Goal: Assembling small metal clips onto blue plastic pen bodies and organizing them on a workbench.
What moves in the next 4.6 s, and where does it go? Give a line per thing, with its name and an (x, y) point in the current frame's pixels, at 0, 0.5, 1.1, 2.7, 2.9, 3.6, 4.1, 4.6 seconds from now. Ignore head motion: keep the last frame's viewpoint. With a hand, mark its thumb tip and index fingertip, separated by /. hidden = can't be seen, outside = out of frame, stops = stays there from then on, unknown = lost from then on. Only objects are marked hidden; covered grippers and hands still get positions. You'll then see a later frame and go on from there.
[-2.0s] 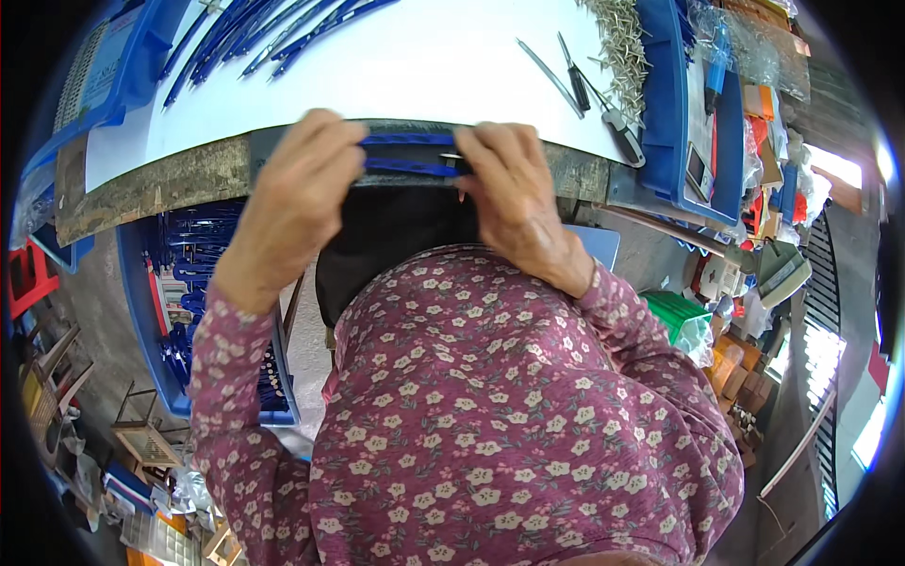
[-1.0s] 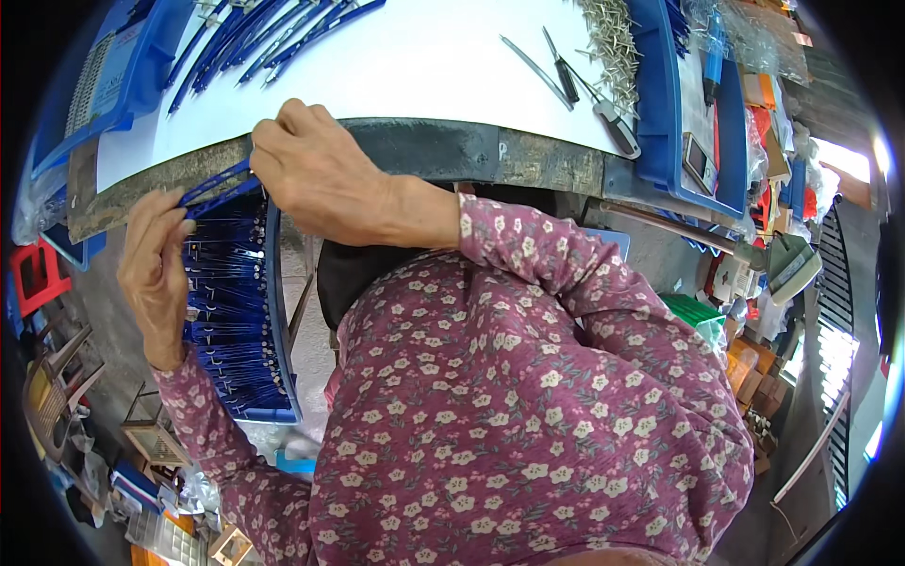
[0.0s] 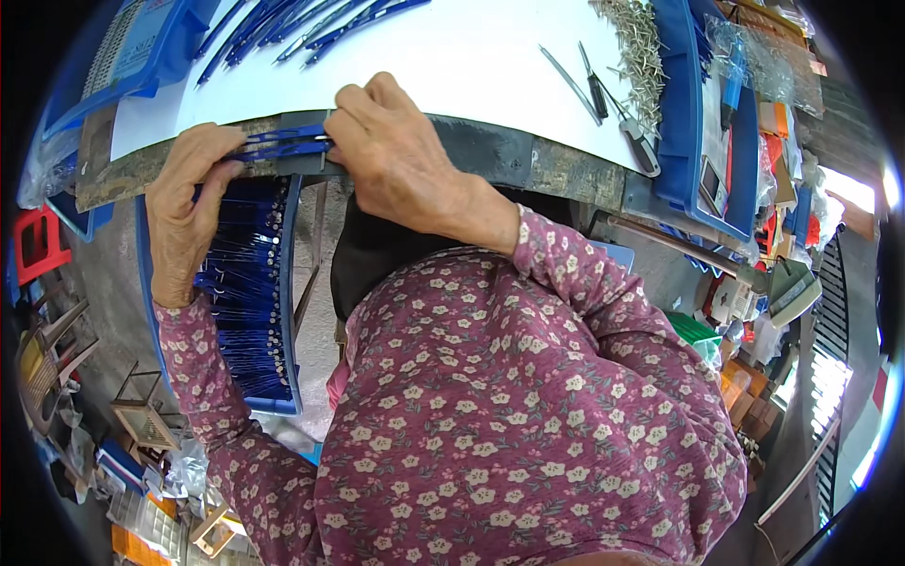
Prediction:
blue two-legged compass assembly: (283, 143) (403, 146) (339, 133) (523, 52) (525, 53) (520, 52) (516, 45) (467, 14)
left hand: (227, 167)/(234, 142) (329, 152)/(358, 129) (274, 142)/(300, 112) (532, 82)/(526, 76) (531, 83)/(527, 76) (521, 85)/(520, 75) (525, 76)/(520, 69) (475, 45)/(472, 40)
right hand: (340, 154)/(340, 138) (454, 165)/(450, 134) (393, 150)/(389, 131) (557, 24)/(545, 2) (555, 23)/(548, 3) (548, 24)/(544, 9) (541, 24)/(540, 4) (511, 13)/outside

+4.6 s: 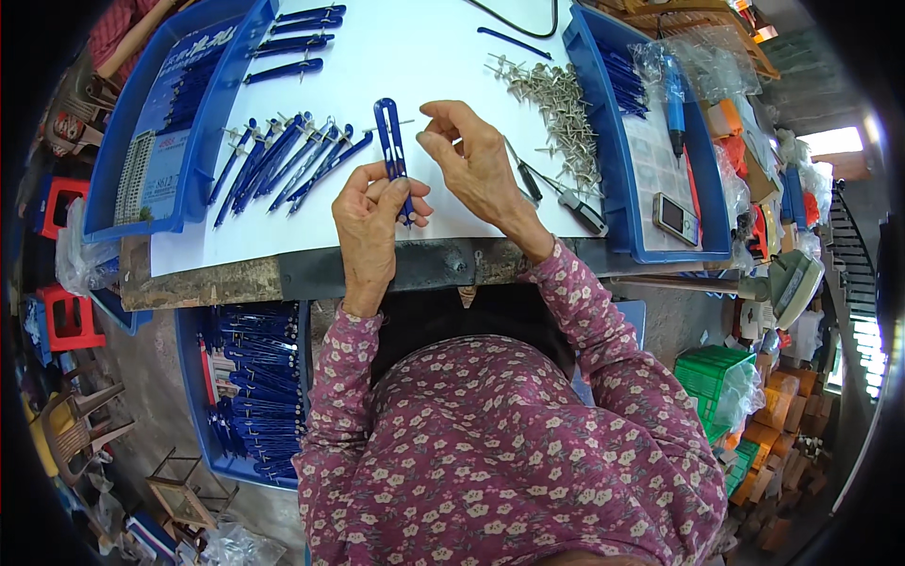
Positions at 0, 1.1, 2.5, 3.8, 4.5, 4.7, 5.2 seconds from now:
blue two-legged compass assembly: (393, 153) (316, 269) (378, 185) (284, 70) stops
blue plastic leg with metal wheel screw: (334, 166) (334, 166) (334, 166) (334, 166) (333, 166) (334, 173) (376, 183)
left hand: (403, 179)/(404, 172) (295, 287)/(298, 256) (336, 188)/(347, 165) (375, 252)/(380, 212) (377, 248)/(377, 217) (371, 245)/(373, 220) (382, 187)/(388, 164)
right hand: (427, 139)/(429, 112) (372, 275)/(364, 261) (421, 194)/(419, 178) (322, 40)/(319, 45) (363, 130)/(369, 129) (380, 156)/(379, 147) (400, 189)/(405, 175)

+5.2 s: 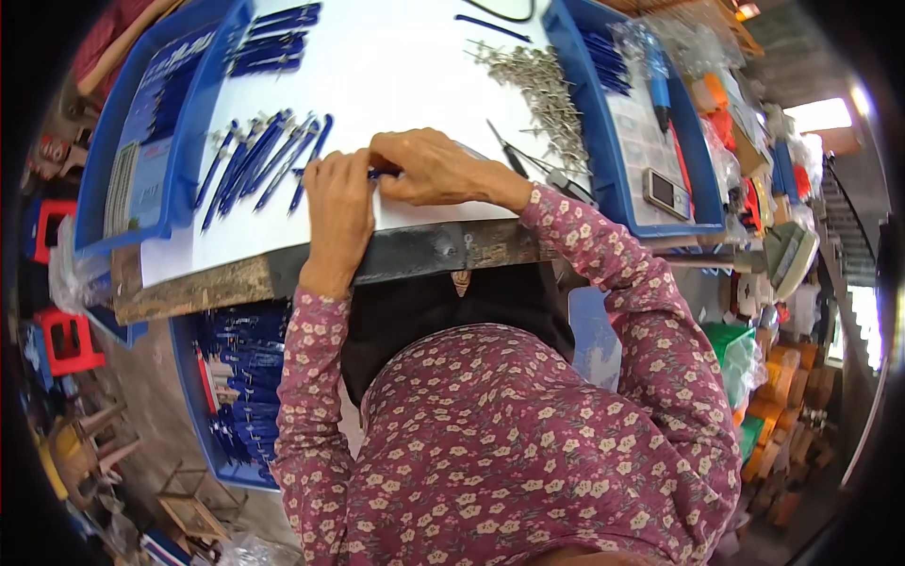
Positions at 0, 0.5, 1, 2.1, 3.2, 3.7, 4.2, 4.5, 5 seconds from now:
blue plastic leg with metal wheel screw: (361, 174) (395, 164) (449, 155) (400, 216) (423, 229) (421, 222) (414, 227) (409, 231) (402, 235)
blue slotted plastic leg: hidden hidden hidden hidden (469, 200) (459, 209) (447, 214) (441, 215) (437, 219)
left hand: (367, 179)/(371, 155) (371, 178)/(385, 147) (415, 173)/(437, 144) (399, 195)/(410, 180) (426, 197)/(435, 190) (421, 190)/(431, 177) (407, 195)/(420, 180) (397, 196)/(414, 181) (394, 201)/(411, 186)
right hand: (385, 180)/(389, 165) (487, 366)/(474, 356) (702, 329)/(702, 317) (616, 91)/(618, 81) (477, 180)/(446, 177) (465, 191)/(429, 174) (452, 197)/(420, 178) (446, 197)/(418, 181) (434, 208)/(419, 183)

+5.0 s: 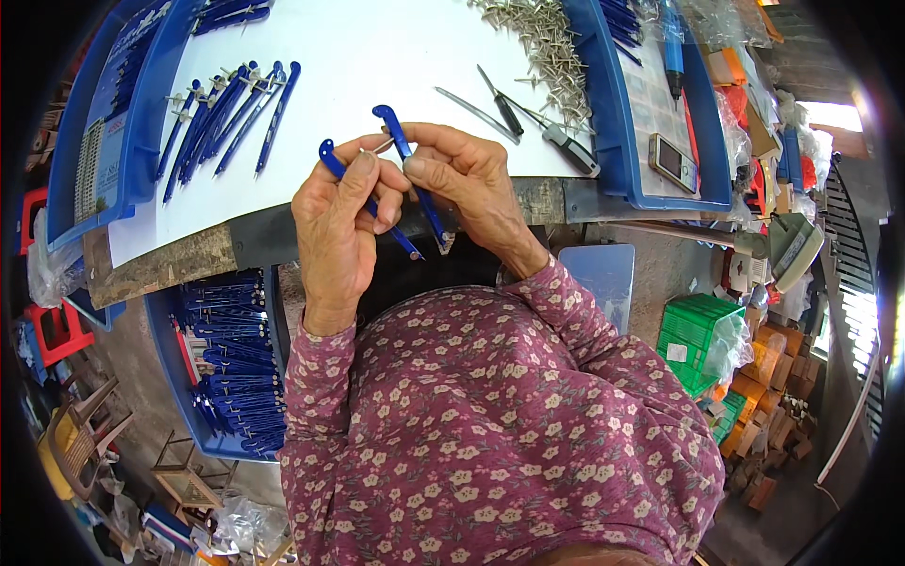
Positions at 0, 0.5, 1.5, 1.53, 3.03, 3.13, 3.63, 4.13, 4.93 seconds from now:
blue plastic leg with metal wheel screw: (368, 198) (381, 209) (387, 159) (387, 158) (416, 174) (411, 169) (408, 100) (404, 74) (392, 61)
blue slotted plastic leg: (414, 175) (427, 175) (463, 154) (465, 154) (472, 170) (476, 175) (483, 33) (435, 35) (458, 36)
left hand: (362, 156)/(384, 138) (379, 168)/(403, 152) (441, 128)/(437, 120) (440, 128)/(436, 120) (435, 114)/(443, 116) (433, 107)/(440, 113) (461, 96)/(454, 104) (448, 67)/(439, 75) (442, 61)/(440, 44)
right hand: (410, 163)/(395, 134) (427, 156)/(414, 141) (463, 129)/(450, 105) (463, 129)/(450, 102) (482, 118)/(459, 92) (482, 119)/(458, 91) (474, 70)/(464, 89) (448, 39)/(438, 35) (461, 11)/(458, 59)

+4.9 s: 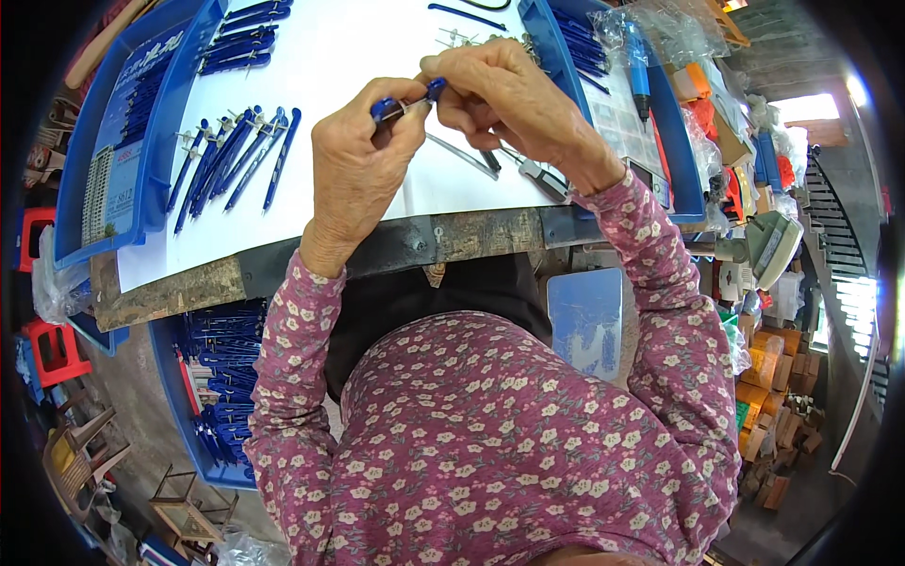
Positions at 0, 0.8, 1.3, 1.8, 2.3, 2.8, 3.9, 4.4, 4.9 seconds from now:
blue plastic leg with metal wheel screw: (383, 113) (361, 140) (375, 117) (340, 123) (315, 133) (320, 132) (365, 129) (369, 156) (376, 157)
blue slotted plastic leg: (437, 89) (446, 143) (413, 83) (407, 102) (390, 101) (353, 49) (384, 55) (374, 89) (400, 106)
left hand: (424, 112)/(423, 97) (400, 98)/(405, 105) (423, 109)/(418, 114) (391, 108)/(387, 116) (356, 99)/(359, 105) (364, 100)/(365, 102) (400, 103)/(401, 102) (372, 123)/(369, 118) (374, 118)/(375, 113)
right hand: (439, 68)/(438, 109) (430, 121)/(405, 82) (415, 80)/(422, 114) (376, 66)/(391, 115) (415, 75)/(361, 137) (435, 83)/(362, 99) (460, 105)/(400, 98) (414, 114)/(394, 84) (403, 125)/(400, 105)

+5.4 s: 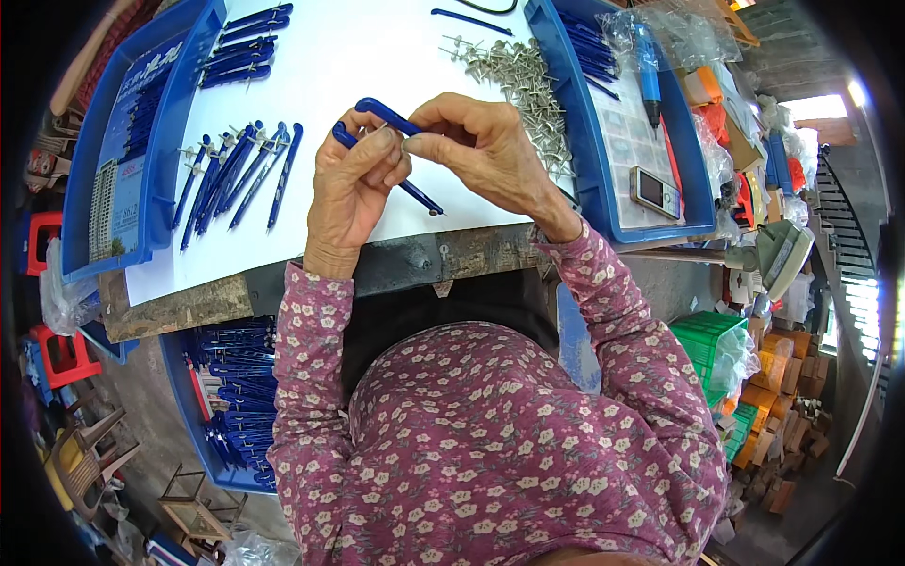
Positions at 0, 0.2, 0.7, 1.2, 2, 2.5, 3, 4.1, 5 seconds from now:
blue plastic leg with metal wheel screw: (387, 171) (391, 170) (412, 159) (394, 168) (391, 143) (395, 127) (382, 169) (350, 199) (347, 280)
blue slotted plastic leg: (410, 129) (416, 126) (445, 144) (438, 154) (455, 165) (485, 74) (427, 142) (394, 194) (347, 246)
left hand: (381, 134)/(380, 122) (389, 137)/(390, 118) (409, 141)/(423, 109) (393, 152)/(409, 116) (428, 134)/(441, 124) (428, 125)/(441, 112) (384, 138)/(407, 120) (378, 239)/(366, 221) (334, 290)/(330, 273)
right hand: (414, 147)/(415, 136) (420, 145)/(420, 135) (439, 131)/(431, 136) (434, 141)/(427, 145) (481, 124)/(464, 62) (545, 115)/(489, 40) (430, 169)/(424, 93) (387, 203)/(378, 200) (392, 277)/(357, 231)

